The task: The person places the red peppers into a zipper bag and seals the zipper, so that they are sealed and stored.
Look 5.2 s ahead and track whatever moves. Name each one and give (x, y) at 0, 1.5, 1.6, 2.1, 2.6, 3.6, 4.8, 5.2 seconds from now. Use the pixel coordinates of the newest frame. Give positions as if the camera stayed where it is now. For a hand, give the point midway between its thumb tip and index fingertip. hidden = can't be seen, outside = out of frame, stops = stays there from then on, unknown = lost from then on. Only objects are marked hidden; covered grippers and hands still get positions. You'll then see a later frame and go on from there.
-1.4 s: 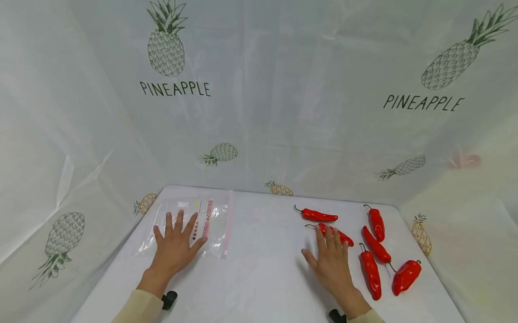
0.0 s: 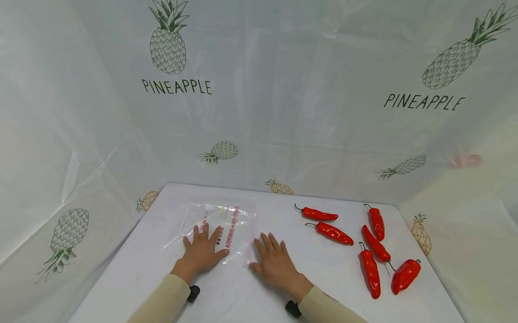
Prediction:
clear zipper bag with pink zip: (215, 231) (242, 247) (242, 247) (238, 247) (237, 247) (238, 248) (241, 245) (239, 242)
long thick red pepper: (371, 273) (371, 273) (371, 273) (371, 273) (371, 273) (366, 272) (355, 268) (351, 268)
left hand: (222, 242) (241, 264) (245, 260) (281, 252) (278, 253) (276, 251) (273, 248) (267, 243)
right hand: (253, 256) (266, 283) (270, 279) (293, 265) (332, 255) (376, 260) (362, 259) (357, 258)

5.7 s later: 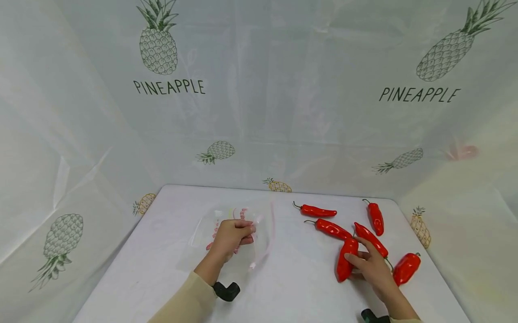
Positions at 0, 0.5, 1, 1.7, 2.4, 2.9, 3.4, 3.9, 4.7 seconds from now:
clear zipper bag with pink zip: (232, 240) (230, 244) (233, 244) (240, 244) (237, 247) (237, 249) (243, 247) (241, 244) (248, 247)
long thick red pepper: (346, 259) (333, 250) (307, 233) (274, 240) (264, 247) (263, 256) (271, 243) (269, 230) (273, 243)
left hand: (255, 230) (257, 232) (260, 234) (261, 232) (257, 224) (258, 223) (262, 232) (271, 234) (263, 229)
right hand: (353, 249) (341, 238) (315, 222) (277, 234) (268, 247) (265, 252) (274, 234) (271, 220) (270, 233)

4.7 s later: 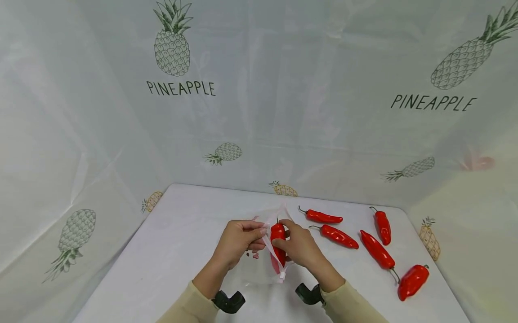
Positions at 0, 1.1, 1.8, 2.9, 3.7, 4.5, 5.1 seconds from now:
long thick red pepper: (278, 247) (225, 273) (216, 251) (213, 254) stops
long red pepper: (339, 237) (339, 237) hidden (335, 237) (324, 245) (313, 241) (312, 243)
right hand: (276, 237) (278, 237) (309, 225) (343, 232) (325, 238) (318, 231) (318, 232)

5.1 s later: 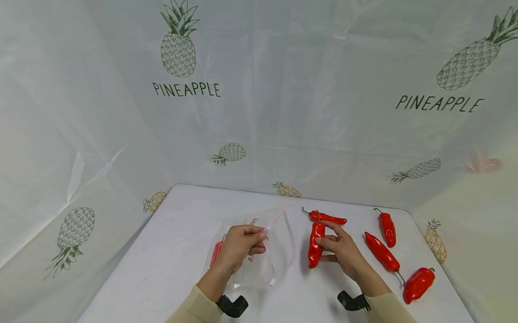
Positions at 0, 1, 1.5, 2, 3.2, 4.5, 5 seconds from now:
long red pepper: (316, 244) (292, 259) (287, 254) (282, 249) (266, 259) (238, 265) (238, 266)
left hand: (268, 236) (270, 236) (278, 244) (277, 240) (270, 235) stops
right hand: (322, 233) (292, 243) (289, 240) (284, 236) (277, 238) (299, 218) (327, 201)

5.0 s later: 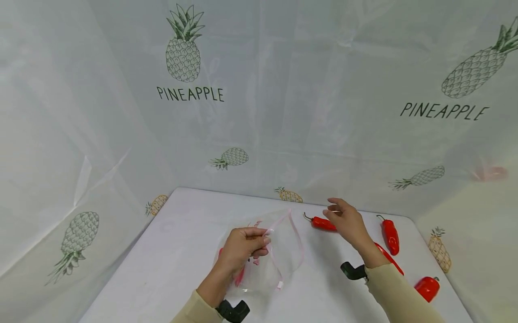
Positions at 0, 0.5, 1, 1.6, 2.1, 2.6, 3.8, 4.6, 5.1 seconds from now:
slim red pepper: (326, 224) (326, 224) (326, 224) (326, 225) (324, 238) (318, 238) (312, 246) (289, 249) (275, 261)
right hand: (330, 207) (330, 205) (328, 210) (327, 218) (323, 227) (317, 228) (313, 228) (295, 235) (280, 247)

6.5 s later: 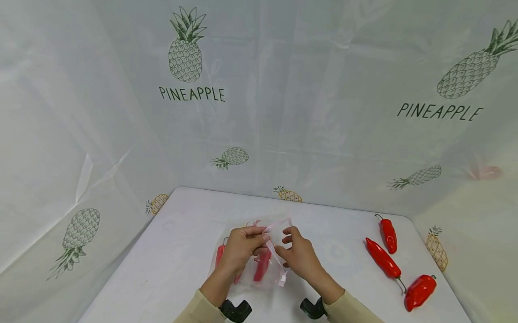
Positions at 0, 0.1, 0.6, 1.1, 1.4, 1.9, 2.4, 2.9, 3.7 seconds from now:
slim red pepper: (262, 262) (248, 267) stops
right hand: (279, 245) (279, 245) (282, 238) (293, 229) (305, 227) (342, 226) (375, 238) (391, 252) (383, 257)

